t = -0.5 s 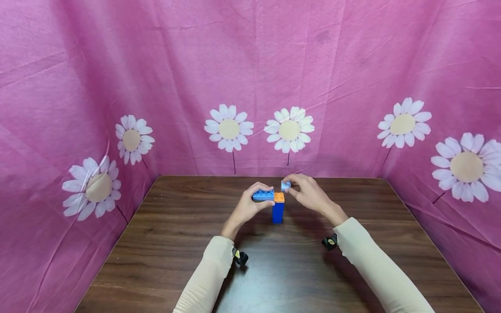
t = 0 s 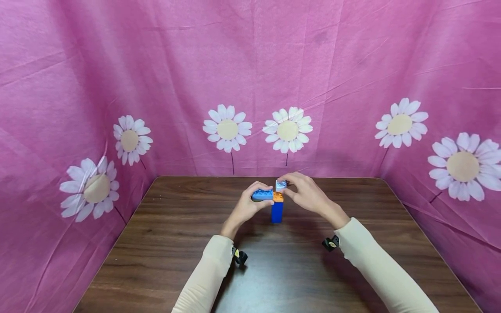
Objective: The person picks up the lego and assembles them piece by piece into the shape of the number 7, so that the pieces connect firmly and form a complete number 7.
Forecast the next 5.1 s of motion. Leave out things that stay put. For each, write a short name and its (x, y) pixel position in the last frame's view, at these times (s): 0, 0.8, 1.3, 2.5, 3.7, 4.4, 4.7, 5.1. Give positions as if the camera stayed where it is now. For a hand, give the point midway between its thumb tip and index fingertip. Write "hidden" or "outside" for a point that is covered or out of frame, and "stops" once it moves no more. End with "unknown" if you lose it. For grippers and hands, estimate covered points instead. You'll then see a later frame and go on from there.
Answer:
left hand: (278, 197) (279, 197) (278, 197) (278, 197) (274, 193) (274, 194) (274, 195) (268, 193)
right hand: (284, 188) (282, 194) (281, 196) (281, 198) (282, 199) (283, 196) (286, 200) (283, 205)

